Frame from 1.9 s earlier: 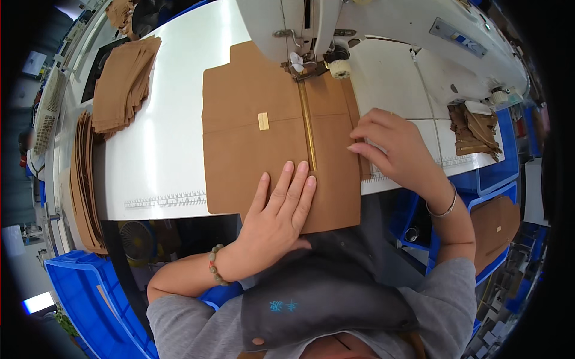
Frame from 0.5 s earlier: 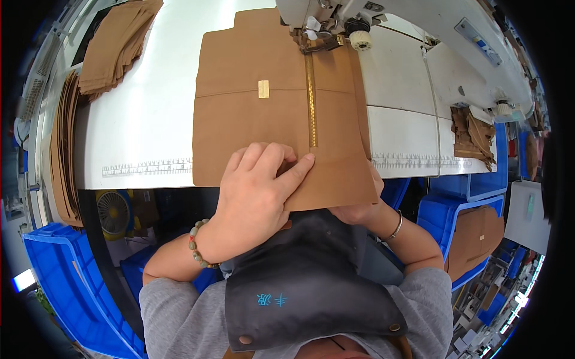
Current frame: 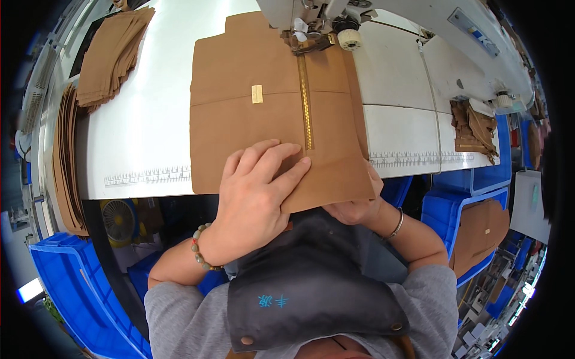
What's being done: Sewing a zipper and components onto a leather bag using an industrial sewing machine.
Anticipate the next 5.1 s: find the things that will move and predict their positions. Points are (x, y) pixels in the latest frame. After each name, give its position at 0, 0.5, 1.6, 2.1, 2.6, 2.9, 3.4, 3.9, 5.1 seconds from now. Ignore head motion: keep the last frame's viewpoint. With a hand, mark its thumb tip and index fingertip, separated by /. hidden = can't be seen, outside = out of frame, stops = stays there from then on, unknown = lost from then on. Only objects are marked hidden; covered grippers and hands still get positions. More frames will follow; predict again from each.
brown leather bag panel with gold zipper: (277, 109) (277, 111) (280, 77) (291, 91) (275, 69) (273, 64) (262, 47) (257, 41) (262, 35)
left hand: (286, 190)/(306, 162) (310, 225)/(304, 164) (294, 162)/(294, 95) (295, 125)/(290, 63) (294, 138)/(294, 95) (297, 135)/(297, 91) (297, 104)/(295, 67) (301, 108)/(295, 69) (300, 101)/(298, 65)
right hand: (319, 188)/(315, 178) (385, 145)/(388, 143) (316, 160)/(314, 107) (312, 125)/(309, 79) (318, 138)/(316, 110) (316, 137)/(315, 106) (313, 108)/(313, 79) (315, 103)/(309, 67) (317, 95)/(312, 60)

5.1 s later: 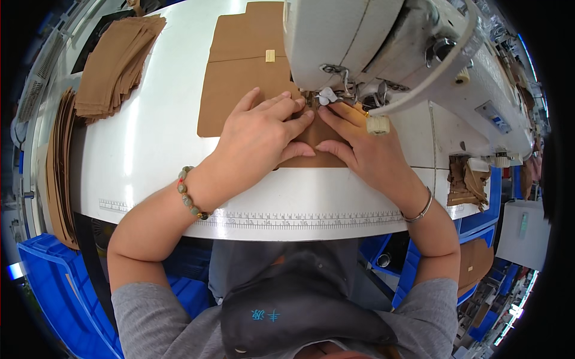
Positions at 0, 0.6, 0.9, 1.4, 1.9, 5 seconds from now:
brown leather bag panel with gold zipper: (277, 76) (277, 72) (280, 72) (281, 74) (281, 77) (367, 121)
left hand: (306, 153)/(309, 113) (306, 148)/(308, 110) (308, 147)/(310, 113) (315, 150)/(311, 113) (314, 150)/(311, 114) (312, 158)/(336, 137)
right hand: (324, 147)/(324, 110) (322, 146)/(324, 107) (354, 154)/(364, 129) (532, 140)/(530, 137) (534, 149)/(528, 145) unknown

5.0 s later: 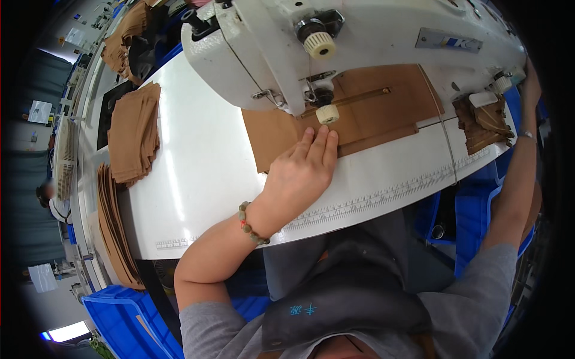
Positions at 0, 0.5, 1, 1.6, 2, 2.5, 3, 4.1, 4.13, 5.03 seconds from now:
brown leather bag panel with gold zipper: (352, 106) (346, 101) (359, 92) (367, 98) (351, 101) (358, 98) (328, 119) (293, 109) (293, 109) (295, 114)
left hand: (317, 158)/(330, 132) (316, 154)/(333, 129) (329, 121)/(339, 96) (321, 140)/(340, 103) (303, 145)/(319, 112) (293, 144)/(315, 119) (288, 156)/(305, 127) (276, 110)/(272, 94) (278, 100)/(275, 86) (273, 75)/(278, 73)

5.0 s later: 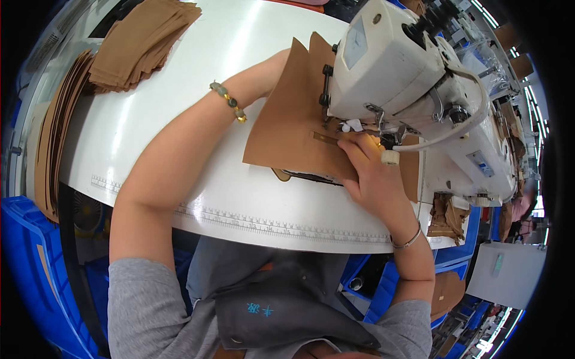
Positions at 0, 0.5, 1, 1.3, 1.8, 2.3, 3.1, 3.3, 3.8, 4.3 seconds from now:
brown leather bag panel with gold zipper: (314, 126) (326, 125) (324, 135) (324, 134) (343, 142) (345, 142) (344, 139) (342, 137) stops
left hand: (320, 80)/(320, 81) (323, 80)/(323, 82) (320, 77)/(317, 80) (270, 44)/(281, 34) (297, 164)/(313, 142) (301, 165)/(317, 140) (309, 167)/(321, 138) (310, 168)/(321, 138) (313, 169)/(321, 138) (315, 173)/(321, 138)
right hand: (339, 177)/(341, 144) (345, 160)/(355, 157) (324, 185)/(338, 140) (340, 178)/(340, 138) (385, 167)/(377, 143) (397, 187)/(385, 159) (511, 199)/(513, 193) (515, 199)/(513, 193) (519, 194)/(514, 190) (508, 196)/(508, 189)

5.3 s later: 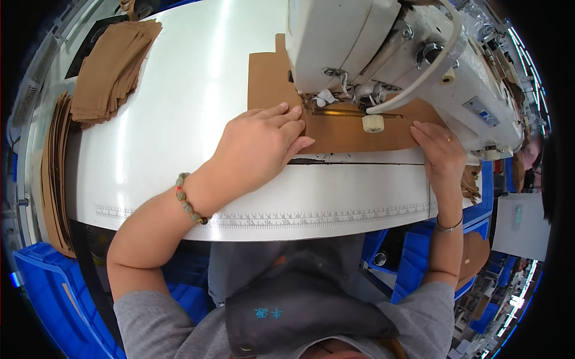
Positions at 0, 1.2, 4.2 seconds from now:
brown leather bag panel with gold zipper: (340, 109) (367, 107) (356, 109)
left hand: (302, 139)/(296, 124) (292, 146)/(302, 116) (295, 136)/(299, 119)
right hand: (425, 141)/(416, 128) (313, 136)/(319, 125) (507, 150)/(506, 146)

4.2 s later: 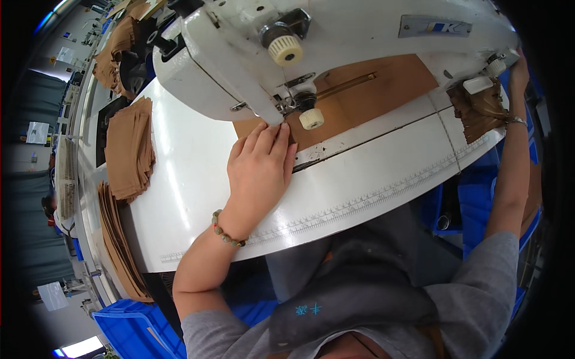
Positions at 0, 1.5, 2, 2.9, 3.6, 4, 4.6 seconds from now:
brown leather bag panel with gold zipper: (334, 94) (346, 183) (352, 177) (349, 182) (347, 182) (346, 182) (346, 177)
left hand: (291, 146)/(287, 129) (301, 172)/(286, 138) outside (300, 176)/(282, 138) (307, 179)/(287, 133) (308, 180)/(288, 132) (310, 175)/(288, 129)

